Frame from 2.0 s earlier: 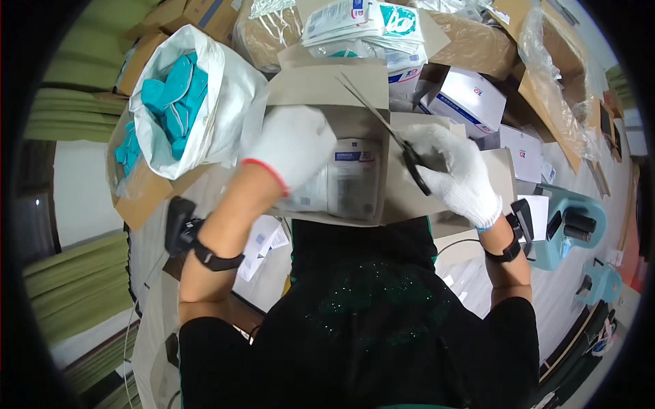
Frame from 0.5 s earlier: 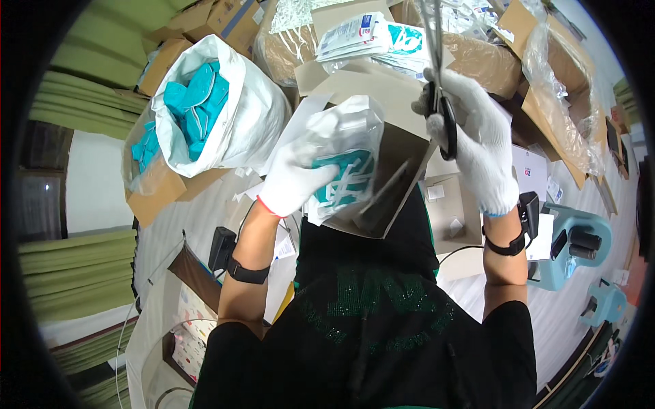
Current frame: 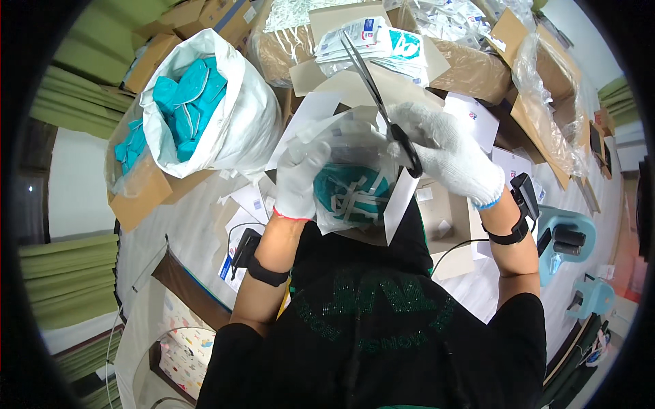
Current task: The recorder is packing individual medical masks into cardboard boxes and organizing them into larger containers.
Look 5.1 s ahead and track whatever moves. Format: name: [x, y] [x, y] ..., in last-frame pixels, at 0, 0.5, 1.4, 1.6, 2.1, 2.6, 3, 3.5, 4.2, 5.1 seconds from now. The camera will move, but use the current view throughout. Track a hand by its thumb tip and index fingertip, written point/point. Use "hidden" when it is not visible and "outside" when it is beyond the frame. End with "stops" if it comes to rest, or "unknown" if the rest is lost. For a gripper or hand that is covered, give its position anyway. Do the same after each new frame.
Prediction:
black-handled scissors: [389, 123] [449, 171] [513, 159] [518, 162] [527, 167] [445, 146] [467, 194] [479, 218] [526, 255] [502, 220]
white and blue mask carton: [353, 153] [353, 153] [353, 153] [353, 153] [353, 153] [353, 153] [353, 153] [353, 153] [353, 153] [403, 154]
bunch of wrapped teal masks: [351, 179] [330, 177] [327, 164] [491, 221] [437, 216] stops
single wrapped teal mask: hidden [386, 183] [386, 183] [386, 183] [386, 183] [375, 148] [366, 123] [438, 117] [500, 207] [474, 189]
left hand: [332, 146]/[344, 129] [277, 130]/[296, 111] [260, 69]/[278, 45] [460, 168]/[482, 146] [469, 255]/[482, 225] [382, 181]/[376, 178] [357, 174]/[361, 171] [429, 162]/[441, 156] [493, 237]/[498, 230] [381, 228]/[381, 195]
right hand: [400, 146]/[385, 127] [454, 183]/[431, 145] [506, 168]/[496, 138] [552, 164]/[551, 139] [521, 184]/[526, 157] [448, 164]/[434, 118] [471, 252]/[463, 194] [461, 249]/[472, 215] [514, 261]/[524, 247] [493, 220]/[494, 226]

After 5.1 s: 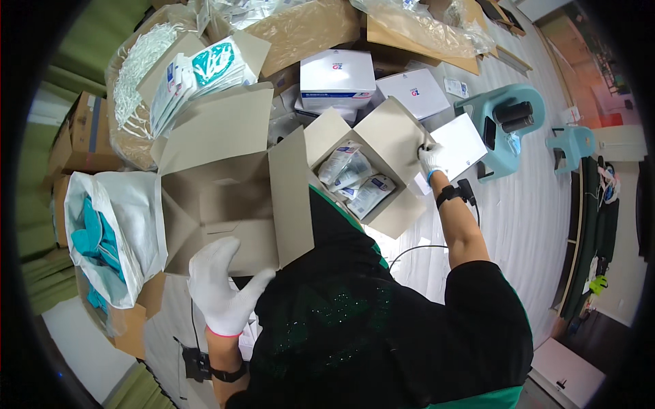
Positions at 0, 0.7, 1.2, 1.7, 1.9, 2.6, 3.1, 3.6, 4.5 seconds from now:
black-handled scissors: [426, 145] [449, 160] stops
white and blue mask carton: [227, 199] [245, 206] [223, 218] [209, 224] [211, 229] [216, 259] [198, 249] [185, 272] [200, 287]
left hand: [267, 269]/[238, 247] [267, 277]/[266, 271] [184, 298]/[178, 293] [115, 237]/[136, 233] [140, 244]/[156, 247] [246, 270]/[208, 227] [247, 288]/[218, 263] [197, 312]/[169, 306] [230, 282]/[194, 280]
right hand: [420, 148]/[425, 153] [407, 138]/[405, 133] [299, 200]/[274, 171] [243, 208]/[236, 192] [242, 197]/[238, 185] [260, 247]/[248, 234] [246, 201]/[250, 198] [289, 217]/[282, 206] [239, 232]/[169, 213]

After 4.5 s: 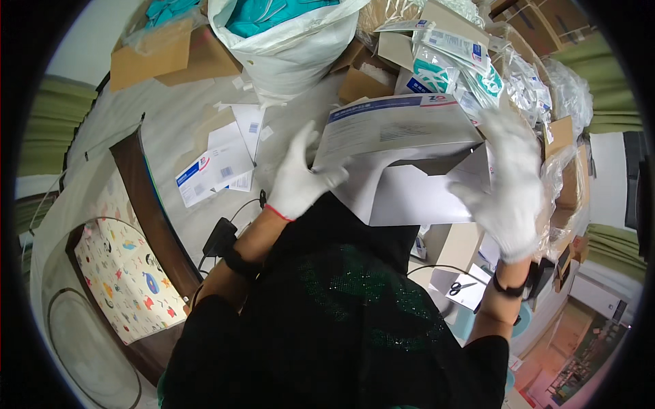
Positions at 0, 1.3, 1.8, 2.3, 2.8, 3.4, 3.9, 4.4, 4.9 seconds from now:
white and blue mask carton: [401, 158] [384, 160] [379, 163] [210, 140] [187, 161] [227, 147] stops
bunch of wrapped teal masks: hidden hidden hidden hidden hidden [426, 223] [426, 223] [416, 214] [414, 207]
left hand: [333, 167]/[307, 121] [341, 163]/[348, 160] [357, 177]/[357, 173] [176, 160]/[179, 154] [172, 210]/[168, 203] [269, 168]/[270, 170] [269, 158]/[271, 160] [269, 155]/[273, 156] [261, 160]/[263, 160]
right hand: [465, 187]/[488, 129] [380, 214]/[373, 177] [398, 200]/[394, 181] [391, 184]/[393, 165] [412, 191]/[414, 178] [406, 259]/[406, 262] [407, 244]/[403, 247] [415, 229]/[406, 233] [419, 204]/[417, 220]

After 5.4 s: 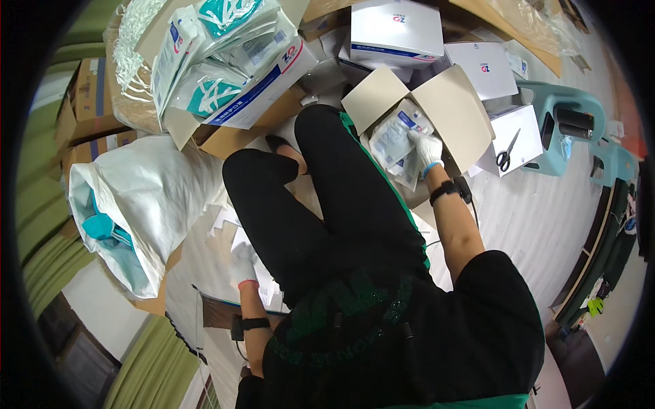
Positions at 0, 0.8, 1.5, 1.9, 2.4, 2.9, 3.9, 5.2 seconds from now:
bunch of wrapped teal masks: [399, 138] [410, 214] [347, 247] [336, 204] [317, 213] [297, 202] [277, 209] [260, 214]
left hand: [248, 246]/[248, 243] [372, 209]/[367, 174] [294, 227]/[295, 231] [273, 169]/[273, 166] [246, 182]/[246, 180] [316, 179]/[299, 148] [264, 201]/[266, 180] [229, 209]/[224, 184]
right hand: [410, 134]/[413, 136] [458, 164]/[440, 127] [426, 151]/[400, 135] [426, 149]/[405, 134] [403, 149]/[395, 136] [325, 190]/[316, 162] [345, 165]/[337, 156] [286, 181]/[289, 156]

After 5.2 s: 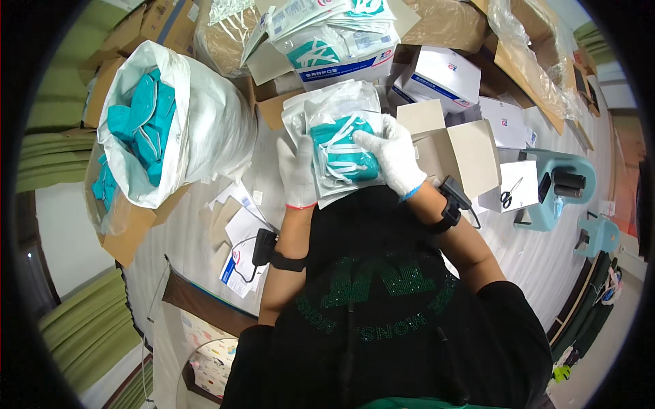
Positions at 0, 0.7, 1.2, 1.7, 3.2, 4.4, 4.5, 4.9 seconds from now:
bunch of wrapped teal masks: [340, 143] [345, 172] [355, 194] [371, 190] [380, 162] [431, 172] [427, 171] [438, 178]
left hand: [307, 134]/[300, 120] [333, 134]/[335, 132] [366, 143]/[379, 149] [378, 178]/[364, 152] [394, 164]/[380, 148] [420, 146]/[441, 153] [417, 146]/[435, 151] [425, 162]/[438, 164]
right hand: [355, 138]/[360, 122] [387, 204]/[362, 152] [381, 159]/[376, 146] [395, 152]/[387, 148] [387, 120]/[381, 132] [470, 191]/[489, 152] [462, 204]/[490, 150] [465, 192]/[464, 176]

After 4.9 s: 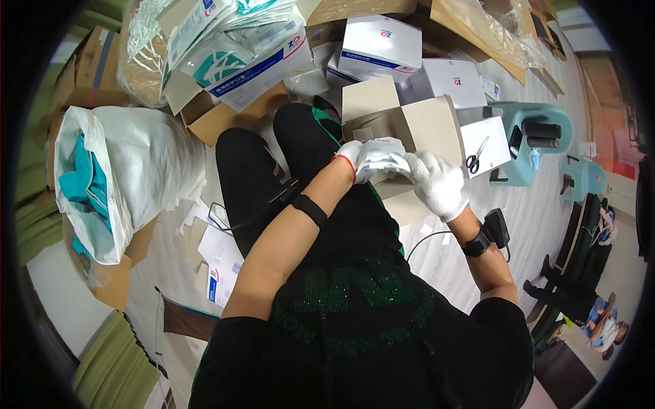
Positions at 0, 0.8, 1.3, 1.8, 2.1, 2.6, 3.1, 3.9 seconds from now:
bunch of wrapped teal masks: [385, 161] [390, 159] [393, 147] [450, 141] [481, 154] [440, 142] [416, 185] [414, 161]
left hand: [370, 145]/[385, 143] [347, 145]/[357, 152] [351, 151]/[358, 156] [387, 138]/[367, 129] [383, 160]/[395, 136] [396, 168]/[394, 166] [417, 160]/[419, 155] [349, 126]/[350, 123]
right hand: [416, 172]/[411, 155] [414, 153]/[417, 153] [420, 142]/[421, 141] [485, 143]/[479, 147] [506, 152]/[494, 154] [476, 149]/[474, 149] [433, 169]/[435, 166] [441, 168]/[438, 166]

